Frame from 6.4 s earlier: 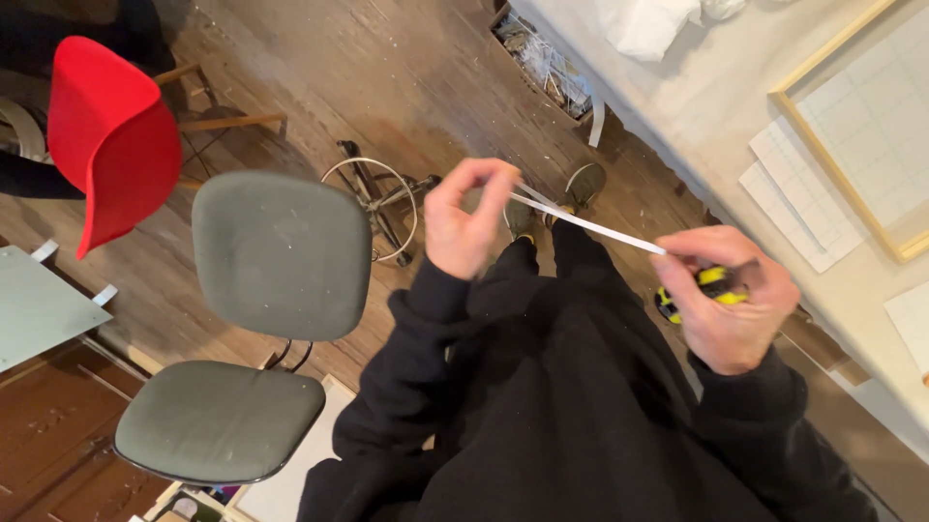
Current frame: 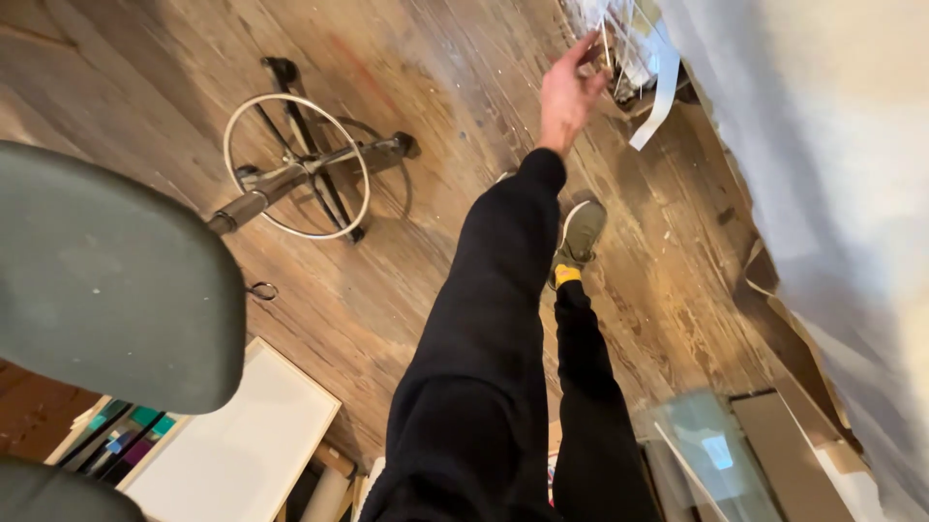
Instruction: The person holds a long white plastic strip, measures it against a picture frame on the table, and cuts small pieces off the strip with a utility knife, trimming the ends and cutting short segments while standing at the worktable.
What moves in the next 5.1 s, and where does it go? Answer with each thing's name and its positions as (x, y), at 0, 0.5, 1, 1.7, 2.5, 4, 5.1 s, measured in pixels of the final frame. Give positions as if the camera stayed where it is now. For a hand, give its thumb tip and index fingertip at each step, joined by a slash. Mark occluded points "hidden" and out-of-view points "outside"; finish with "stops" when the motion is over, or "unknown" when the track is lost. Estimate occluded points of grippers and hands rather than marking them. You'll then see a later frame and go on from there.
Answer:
left hand: (606, 74)/(592, 27) (524, 17)/(572, 7) outside unknown

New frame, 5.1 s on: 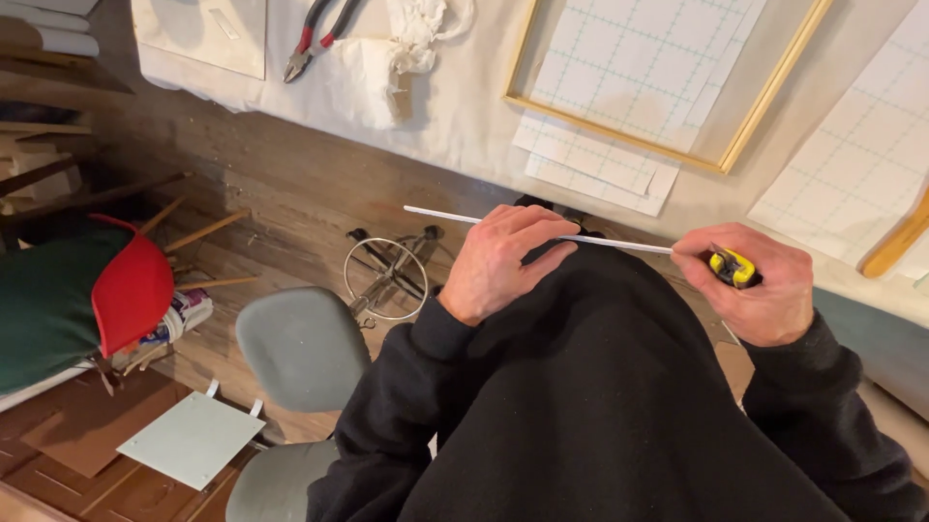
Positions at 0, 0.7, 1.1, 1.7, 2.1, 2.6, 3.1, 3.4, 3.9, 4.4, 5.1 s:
long white plastic strip: (544, 232) (540, 267) (509, 275) (546, 270) (506, 276) (502, 271) (486, 275) (501, 269) (478, 284) (484, 284) (488, 283)
yellow and black utility knife: (733, 268) (718, 279) (693, 283) (741, 271) (684, 298) (695, 280) (646, 267) (719, 275) (619, 278) (633, 268) (644, 280)
left hand: (570, 248)/(571, 228) (540, 257)/(543, 249) (616, 285)/(620, 266) (517, 278)/(521, 276) (594, 300)/(582, 285) (495, 282)/(494, 275) (508, 287)/(502, 290) (502, 280)/(496, 281) (525, 289)/(516, 286) (516, 293)/(504, 295) (508, 292)/(501, 291)
right hand: (682, 256)/(687, 246) (665, 269)/(669, 261) (645, 273)/(649, 263) (682, 257)/(689, 248) (636, 283)/(639, 272) (641, 267)/(645, 253) (615, 268)/(617, 254) (674, 269)/(681, 252) (589, 275)/(590, 256) (600, 268)/(602, 254) (605, 284)/(607, 267)

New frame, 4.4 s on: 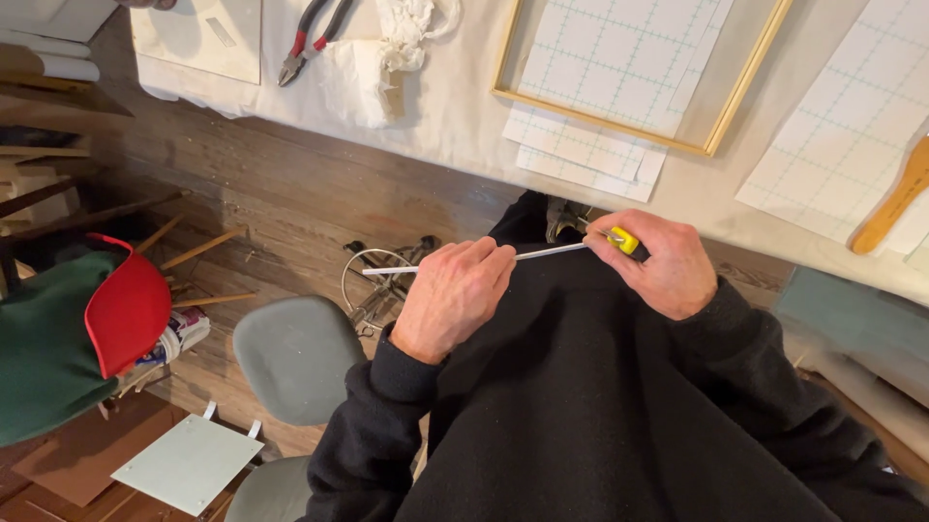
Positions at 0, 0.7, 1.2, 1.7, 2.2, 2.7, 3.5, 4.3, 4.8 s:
long white plastic strip: (479, 261) (483, 260) (465, 265) (471, 263) (506, 266) (502, 250) hidden (598, 129) (600, 119)
yellow and black utility knife: (626, 242) (636, 253) (583, 256) (596, 243) (674, 247) (667, 254) (804, 242) (729, 177) (718, 163)
left hand: (511, 268)/(500, 269) (503, 266)/(496, 265) (508, 273)/(497, 275) (501, 273)/(490, 276) (503, 277)/(499, 277) (575, 258)/(566, 254) (449, 185)/(429, 193) (494, 111)/(497, 88) (493, 98)/(498, 91)
right hand: (593, 244)/(595, 231) (599, 258)/(599, 243) (558, 265)/(563, 249) (565, 253)/(569, 240) (632, 256)/(631, 240) (628, 253)/(631, 239) (770, 226)/(777, 220) (702, 170)/(708, 163) (696, 159)/(706, 148)

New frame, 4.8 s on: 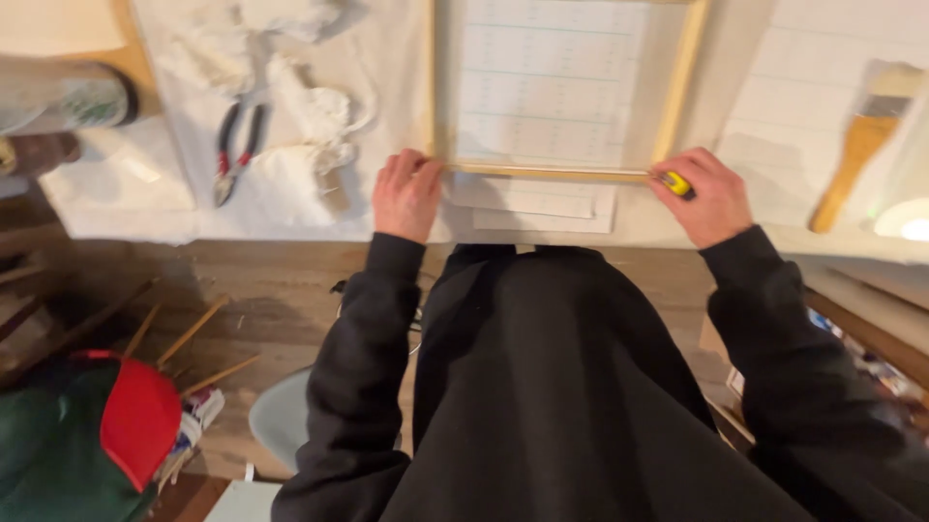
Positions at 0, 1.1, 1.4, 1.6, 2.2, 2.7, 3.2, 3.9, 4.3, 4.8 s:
long white plastic strip: (549, 168) (554, 175) (555, 173) (556, 174) (551, 171) (549, 167) (549, 164) (552, 154) (493, 307) (478, 387)
yellow and black utility knife: (676, 183) (680, 184) (676, 168) (673, 162) (667, 161) (665, 163) (666, 164) (689, 182) (686, 303) (644, 316)
left hand: (436, 174)/(439, 167) (445, 179)/(444, 171) (455, 178)/(454, 172) (457, 176)/(455, 172) (455, 177)/(451, 173) (444, 186)/(442, 182) (438, 212)/(434, 209) (467, 236)/(461, 229) (603, 296)/(610, 259) (547, 363)/(554, 342)
right hand: (654, 182)/(661, 170) (654, 195)/(660, 178) (652, 175)/(663, 166) (651, 173)/(668, 167) (647, 176)/(667, 165) (646, 169)/(664, 161) (650, 173)/(665, 163) (665, 189)/(674, 174) (647, 283)/(637, 270) (619, 327)/(612, 293)

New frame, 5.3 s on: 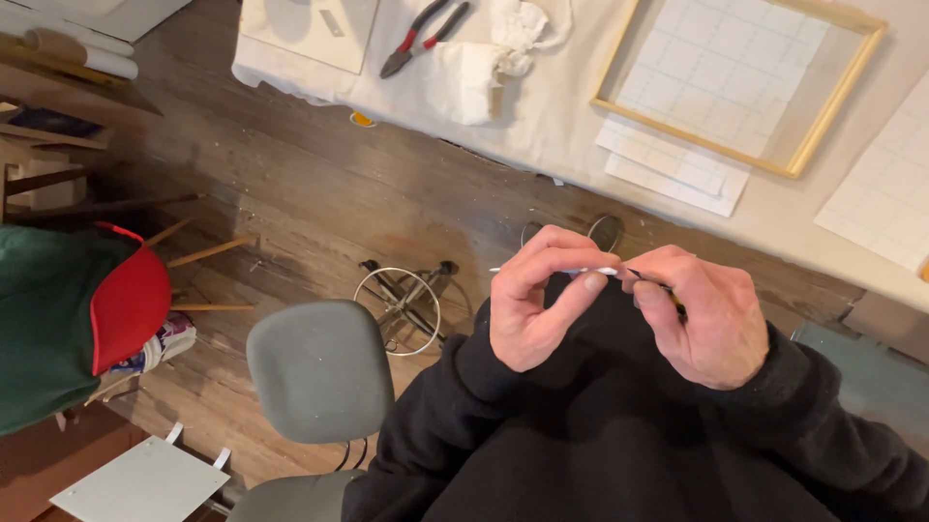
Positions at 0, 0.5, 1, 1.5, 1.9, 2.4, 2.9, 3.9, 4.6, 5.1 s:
long white plastic strip: (559, 270) (495, 276) (489, 276) (492, 273) (493, 270) (499, 271) (501, 266) (559, 252) (647, 212) (678, 192)
yellow and black utility knife: (656, 287) (577, 317) (566, 327) (566, 336) (565, 350) (578, 351) (579, 347) (673, 293) (754, 253) (747, 245)
left hand: (602, 279)/(610, 259) (538, 308)/(534, 289) (536, 316)/(528, 300) (538, 323)/(533, 305) (541, 340)/(536, 319) (550, 343)/(545, 322) (553, 340)/(550, 316) (640, 286)/(648, 258) (755, 240)/(768, 213) (763, 219)/(773, 202)
right hand: (640, 275)/(641, 267) (550, 305)/(558, 295) (536, 310)/(546, 294) (526, 318)/(541, 296) (521, 331)/(540, 302) (530, 336)/(551, 306) (535, 330)/(559, 299) (639, 288)/(657, 268) (725, 251)/(734, 241) (730, 244)/(727, 232)

